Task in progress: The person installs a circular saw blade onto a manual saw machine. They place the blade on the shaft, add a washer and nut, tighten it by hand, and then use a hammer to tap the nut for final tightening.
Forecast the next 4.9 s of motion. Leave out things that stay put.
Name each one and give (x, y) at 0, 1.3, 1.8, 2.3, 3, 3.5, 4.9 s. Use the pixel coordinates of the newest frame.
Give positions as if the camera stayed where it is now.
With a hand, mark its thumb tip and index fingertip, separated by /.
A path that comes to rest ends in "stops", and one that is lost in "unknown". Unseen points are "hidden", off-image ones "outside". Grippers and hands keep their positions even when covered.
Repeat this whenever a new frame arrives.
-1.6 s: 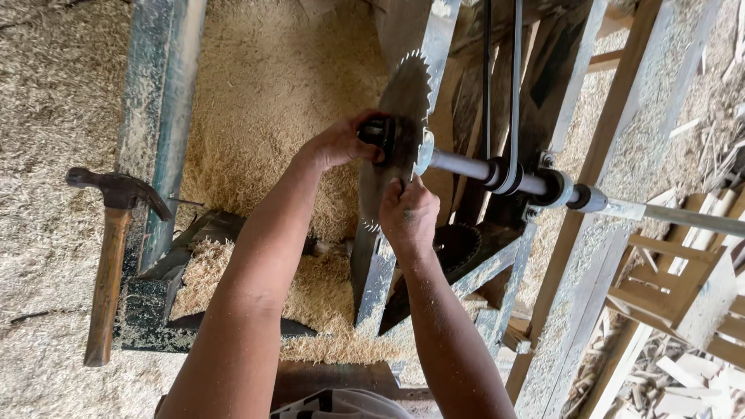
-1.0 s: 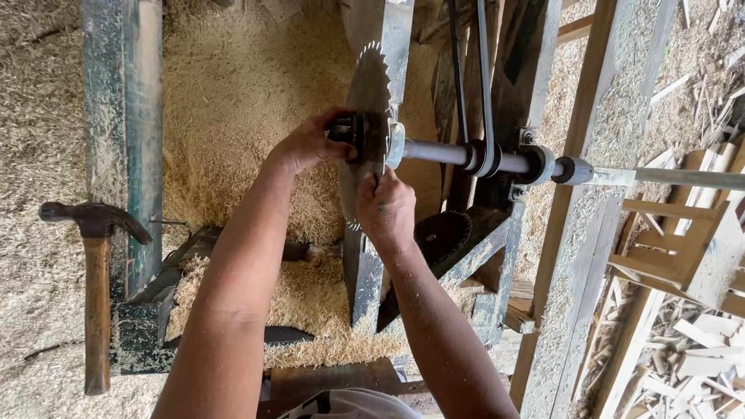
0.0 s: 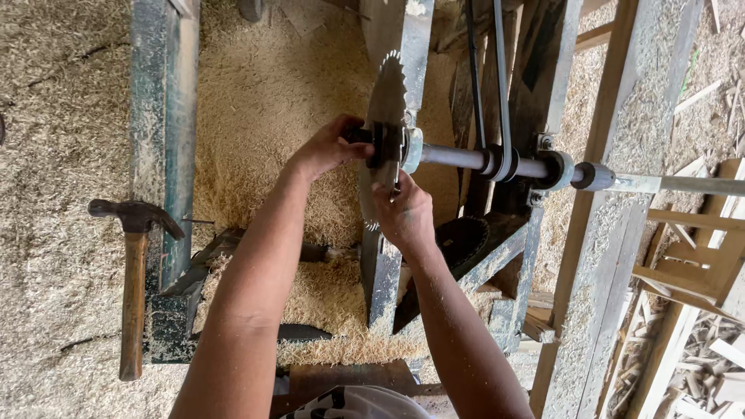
left hand: (374, 153)/(369, 121) (376, 159)/(376, 123) (376, 160)/(378, 123) (378, 160)/(379, 128) (380, 162)/(380, 124) (376, 161)/(371, 118) (350, 136)/(352, 124)
right hand: (384, 183)/(388, 182) (394, 175)/(396, 190) (396, 173)/(397, 185) (395, 175)/(396, 183) (402, 171)/(403, 186) (401, 165)/(409, 181) (393, 207)/(401, 210)

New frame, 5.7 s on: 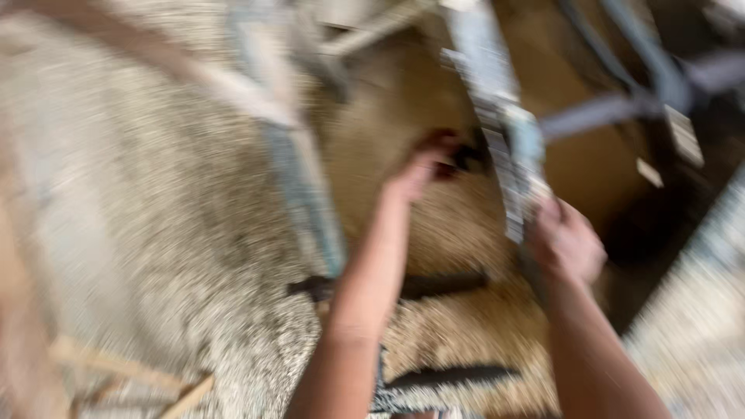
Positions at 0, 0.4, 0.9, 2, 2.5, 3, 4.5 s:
dark metal arbor nut: (463, 157) (463, 150) (460, 149) (456, 152) (453, 155) (453, 159) (449, 150)
left hand: (465, 144)/(469, 145) (467, 123)/(477, 143) (462, 123)/(471, 144) (458, 129)/(461, 126) (453, 126)/(463, 129) (464, 140)/(469, 146) (449, 131)/(466, 142)
right hand: (548, 205)/(557, 207) (528, 194)/(534, 200) (547, 192)/(550, 189) (546, 192)/(547, 202) stops

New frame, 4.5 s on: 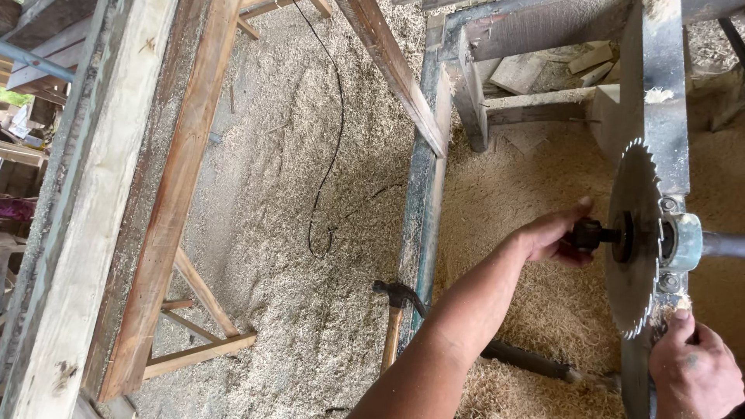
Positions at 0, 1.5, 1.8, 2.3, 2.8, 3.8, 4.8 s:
dark metal arbor nut: (585, 234) (587, 227) (585, 236) (582, 237) (591, 230) (581, 230) (499, 218)
left hand: (594, 215)/(608, 233) (597, 252)/(605, 223) (591, 209)/(596, 244) (602, 233)/(607, 227) (593, 243)/(599, 226) (596, 250)/(604, 221) (515, 228)/(504, 206)

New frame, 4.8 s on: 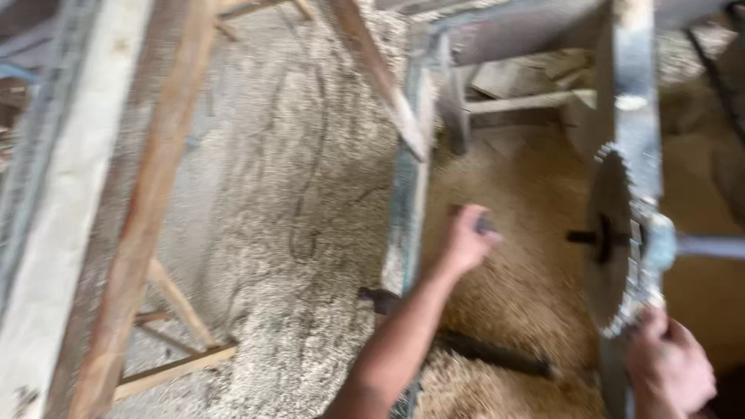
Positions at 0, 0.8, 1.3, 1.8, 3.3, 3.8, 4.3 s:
toothed steel circular saw blade: (612, 239) (612, 239) (612, 239) (612, 239) (630, 247) (633, 242) (637, 242)
dark metal arbor nut: (481, 223) (397, 241) stops
round dark flange washer: (603, 239) (603, 239) (573, 237) (407, 195) hidden hidden hidden
left hand: (495, 232)/(484, 210) (580, 235)/(570, 212) (592, 236)/(585, 212) (422, 207)/(394, 175) (641, 253)/(644, 227) (645, 254)/(641, 228) (646, 256)/(640, 233)
right hand: (654, 312)/(660, 328) (662, 314)/(667, 325) (665, 314)/(673, 324) (699, 322)/(696, 319) (690, 251)/(704, 284) (689, 247)/(705, 282) (690, 245)/(702, 270)

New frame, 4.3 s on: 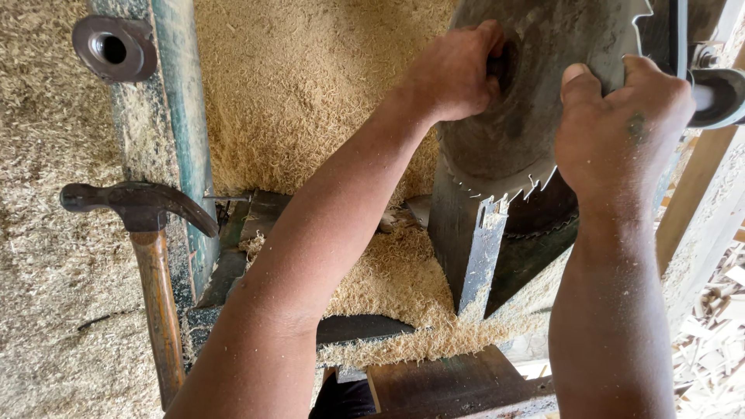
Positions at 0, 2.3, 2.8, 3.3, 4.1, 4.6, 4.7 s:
toothed steel circular saw blade: (536, 68) hidden hidden hidden (509, 63) (508, 67) (508, 61)
dark metal arbor nut: (114, 49) (114, 49) (114, 49) (114, 49) (436, 64) (445, 67) (442, 65)

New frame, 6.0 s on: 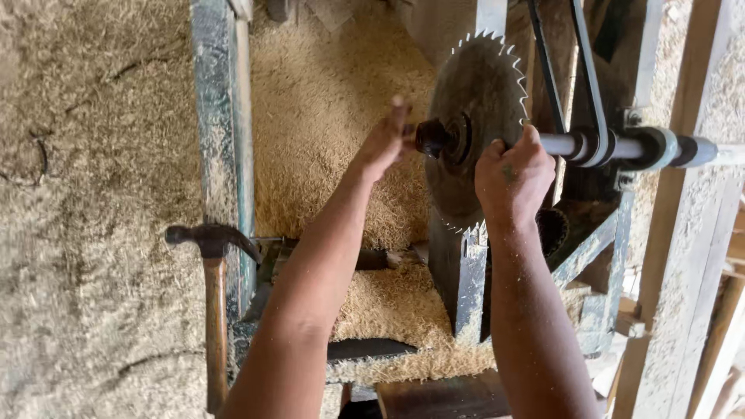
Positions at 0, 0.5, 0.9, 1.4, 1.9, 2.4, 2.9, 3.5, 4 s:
dark metal arbor nut: (430, 137) (432, 138) (435, 139) (439, 140) (439, 139) (440, 139) (443, 137) (442, 138) (447, 141)
left hand: (408, 104)/(430, 144) (405, 103)/(423, 162) (411, 107)/(438, 153) (412, 101)/(445, 134) (413, 95)/(440, 142) (426, 97)/(443, 124) (426, 101)/(441, 122) (454, 134)/(450, 129) (464, 117)/(453, 133)

